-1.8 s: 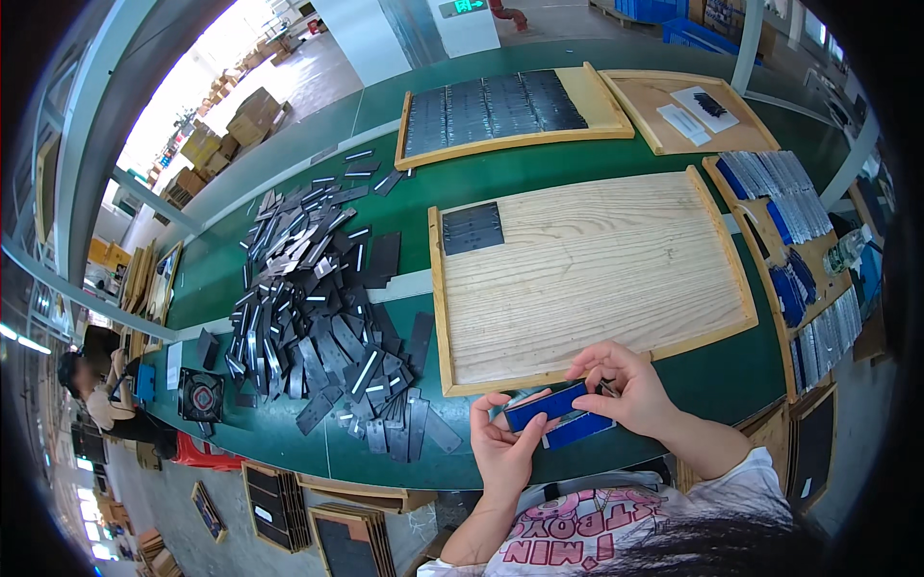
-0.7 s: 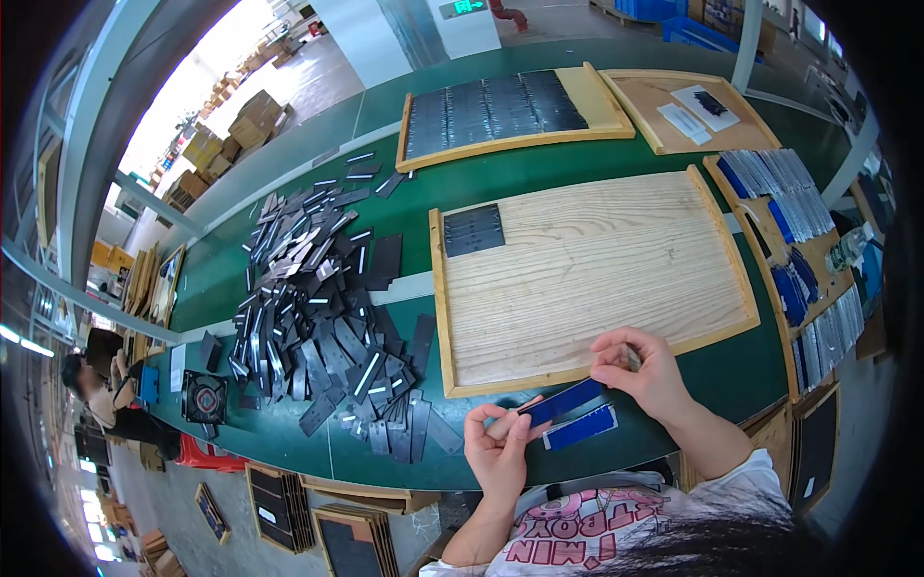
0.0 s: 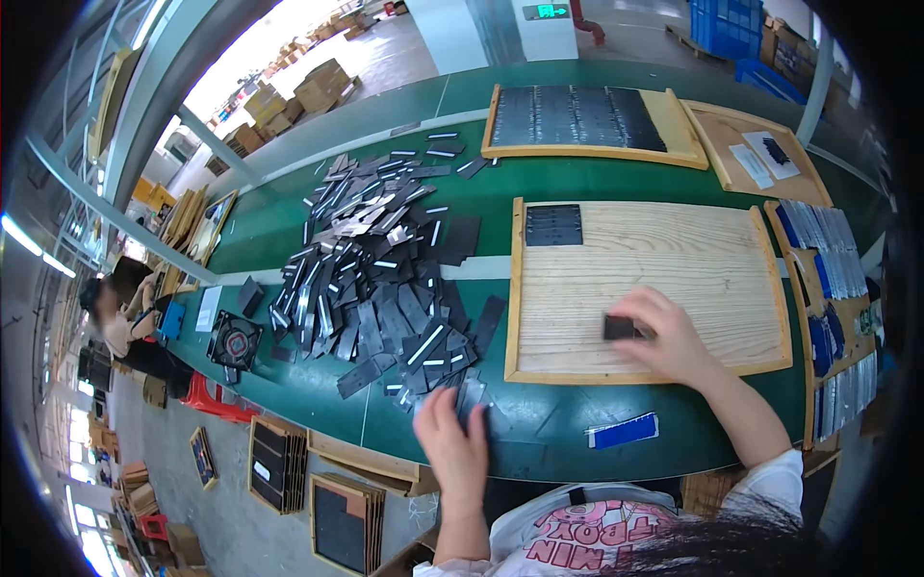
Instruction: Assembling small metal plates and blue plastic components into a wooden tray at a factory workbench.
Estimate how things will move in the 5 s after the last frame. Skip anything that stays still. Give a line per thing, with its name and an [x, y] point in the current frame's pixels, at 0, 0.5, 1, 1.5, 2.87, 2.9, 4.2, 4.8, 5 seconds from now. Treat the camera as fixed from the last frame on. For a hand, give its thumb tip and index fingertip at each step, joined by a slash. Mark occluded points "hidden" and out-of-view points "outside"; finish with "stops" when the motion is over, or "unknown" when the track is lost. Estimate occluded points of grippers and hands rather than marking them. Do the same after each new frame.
black plate with blue panel: [625, 327] [546, 246] [544, 246] [552, 245] stops
black rectangular plate: hidden [493, 404] [494, 417] [563, 436] [566, 406] [566, 406] [600, 415] [608, 414] [609, 417]
small olive-colored tool: hidden hidden hidden [601, 417] [645, 439] [645, 439] [660, 419] stops
white backing strip: hidden hidden hidden [561, 437] [602, 459] stops
left hand: [482, 412]/[460, 391] [495, 428]/[496, 416] [496, 438]/[480, 406] [552, 455]/[551, 420] [568, 426]/[551, 394] [568, 426]/[551, 394] [601, 434]/[590, 398] stops
right hand: [618, 347]/[614, 316] [555, 257]/[551, 229] [553, 258]/[548, 231] [574, 446]/[572, 403] [626, 446]/[625, 424] [626, 446]/[625, 425] [622, 433]/[633, 402] stops

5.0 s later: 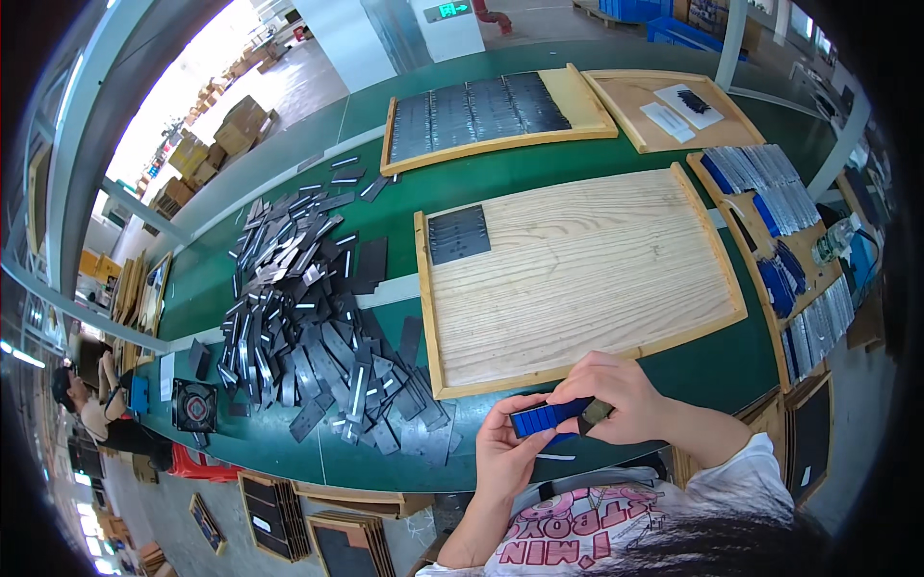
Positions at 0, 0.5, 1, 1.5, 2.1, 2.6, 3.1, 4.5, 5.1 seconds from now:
black rectangular plate: [549, 414] [549, 413] [544, 410] [535, 406] [541, 401] [542, 399] [543, 396] [566, 417] [463, 267]
thin blue panel: [550, 417] [550, 416] [546, 413] [536, 407] [541, 403] [542, 402] [543, 397] [572, 416] hidden
small olive-colored tool: [595, 413] [596, 412] [596, 410] [596, 389] [591, 389] [591, 389] [600, 379] [614, 395] hidden
left hand: [552, 434]/[532, 401] [552, 434]/[529, 403] [547, 432]/[526, 401] [534, 417]/[502, 395] [543, 412]/[509, 395] [545, 413]/[511, 394] [539, 413]/[511, 388] [521, 421]/[526, 405] [421, 426]/[421, 406]
right hand: [563, 427]/[560, 399] [568, 421]/[561, 397] [565, 423]/[565, 390] [566, 414]/[564, 370] [560, 412]/[564, 360] [561, 410]/[564, 357] [570, 392]/[573, 345] [581, 441]/[565, 383] [481, 278]/[471, 252]

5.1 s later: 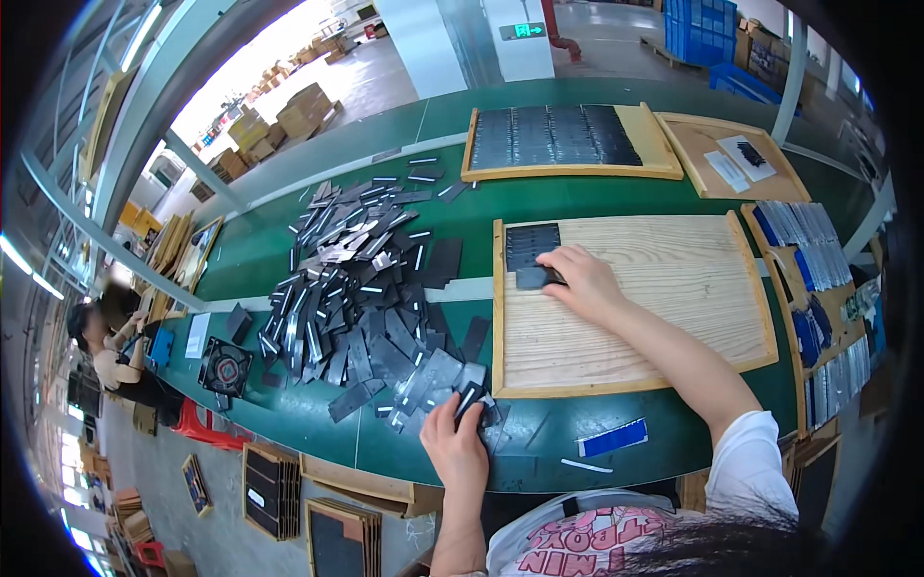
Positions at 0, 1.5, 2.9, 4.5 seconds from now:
black rectangular plate: [469, 400] [550, 411] stops
left hand: [468, 423]/[472, 403] [533, 421]/[544, 397] [559, 427]/[541, 397] [561, 425]/[544, 396]
right hand: [549, 291]/[544, 265] [592, 515]/[594, 484] [619, 455]/[619, 429] [622, 449]/[619, 423]

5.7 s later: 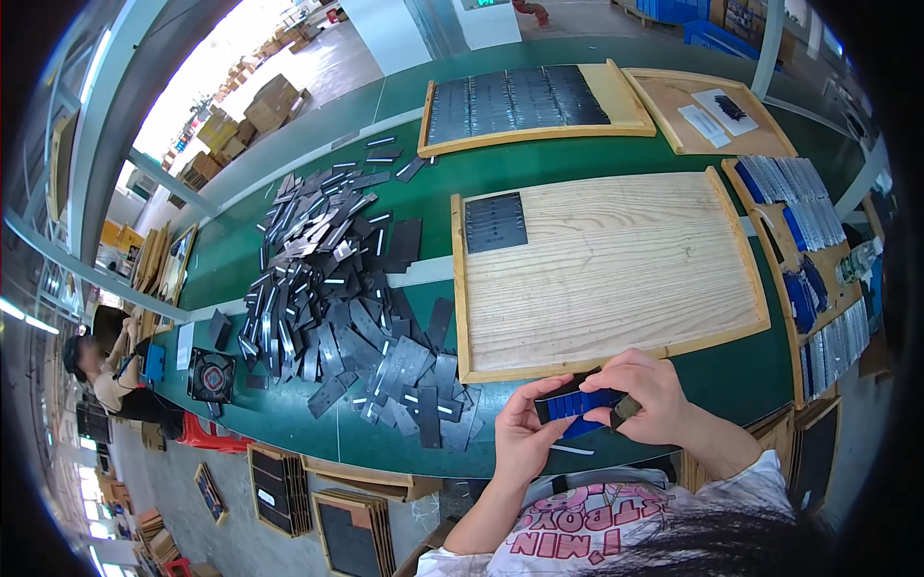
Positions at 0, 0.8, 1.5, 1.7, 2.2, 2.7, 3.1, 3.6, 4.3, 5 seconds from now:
small olive-colored tool: [625, 408] [623, 409] [621, 407] [620, 409] [622, 408] [623, 408] [621, 409] [633, 381] [627, 381] [647, 352]
left hand: [574, 420]/[558, 384] [571, 419]/[557, 383] [574, 420]/[560, 385] [575, 421]/[557, 388] [579, 421]/[560, 387] [578, 421]/[560, 388] [573, 425]/[563, 388] [565, 410]/[534, 378] [564, 399]/[534, 377] [551, 409]/[544, 381]
right hand: [589, 421]/[595, 384] [587, 419]/[591, 385] [585, 418]/[589, 383] [586, 415]/[585, 381] [587, 415]/[588, 381] [588, 416]/[589, 382] [584, 419]/[589, 383] [602, 399]/[603, 346] [594, 396]/[599, 351] [609, 370]/[614, 333]

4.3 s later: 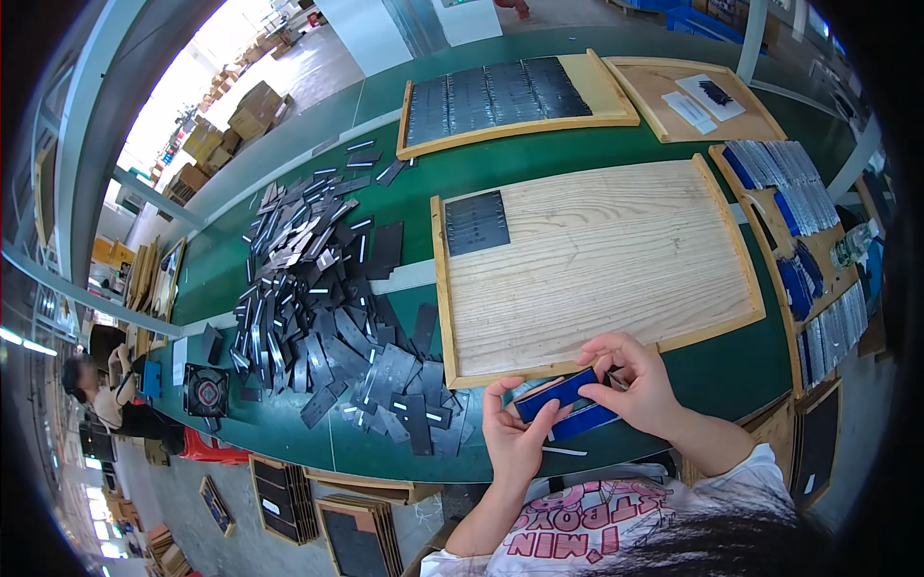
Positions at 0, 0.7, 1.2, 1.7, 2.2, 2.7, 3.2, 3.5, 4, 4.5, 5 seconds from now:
black rectangular plate: [556, 394] [573, 399] [574, 390] [560, 352] [476, 245] stops
black rectangular plate: [419, 426] [419, 426] [419, 426] [419, 426] [411, 415] [484, 421] [536, 421] [511, 400] [518, 400] [545, 396] [559, 402]
thin blue panel: [556, 395] [573, 399] [574, 390] [555, 352] hidden hidden hidden hidden hidden hidden hidden
thin blue panel: hidden hidden hidden hidden hidden hidden hidden hidden [578, 423] [586, 415] [570, 405]
small olive-colored tool: [616, 381] [637, 350] [649, 352] [588, 346] [577, 361] [567, 376] [556, 391] [598, 462] [615, 422] [632, 409] [617, 406]
left hand: [553, 402]/[522, 380] [540, 412]/[532, 384] [525, 401]/[527, 395] [508, 411]/[483, 389] [428, 427]/[398, 409] [491, 437]/[469, 396] [533, 435]/[529, 393] [512, 415]/[493, 384] [522, 417]/[499, 388] [549, 418]/[525, 390] [561, 421]/[539, 389]
right hand: [583, 397]/[587, 351] [598, 371]/[601, 332] [606, 364]/[610, 337] [554, 379]/[537, 343] [492, 259]/[483, 230] [484, 259]/[480, 229] [532, 414]/[543, 391] [577, 492]/[578, 467] [593, 430]/[590, 412] [593, 427]/[596, 399] [578, 420]/[582, 390]

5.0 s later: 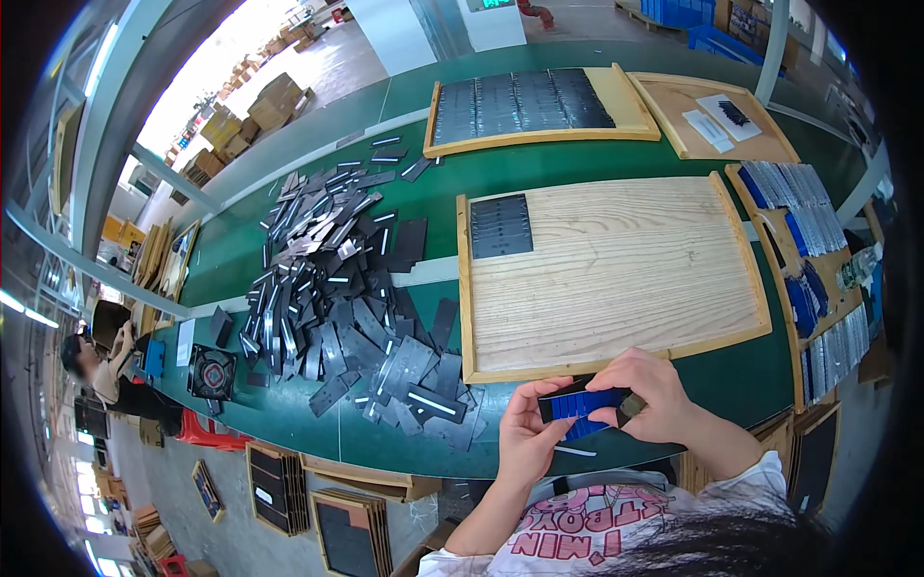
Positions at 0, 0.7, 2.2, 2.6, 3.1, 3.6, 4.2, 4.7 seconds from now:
thin blue panel: [585, 404] [579, 407] [580, 408] [571, 395] [568, 396] [579, 392] [581, 395] [589, 408]
small olive-colored tool: [631, 407] [623, 411] [624, 411] [634, 380] [627, 382] [633, 377] [654, 357] [654, 381]
left hand: [574, 420]/[555, 387] [576, 424]/[557, 389] [577, 426]/[558, 393] [569, 415]/[541, 385] [566, 405]/[535, 383] [553, 404]/[544, 382] [550, 406]/[538, 386] [541, 408]/[549, 400]
right hand: [592, 419]/[599, 389] [587, 422]/[592, 389] [589, 421]/[596, 387] [603, 400]/[610, 352] [594, 399]/[600, 360] [597, 391]/[604, 351] [613, 369]/[615, 346] [614, 420]/[609, 360]

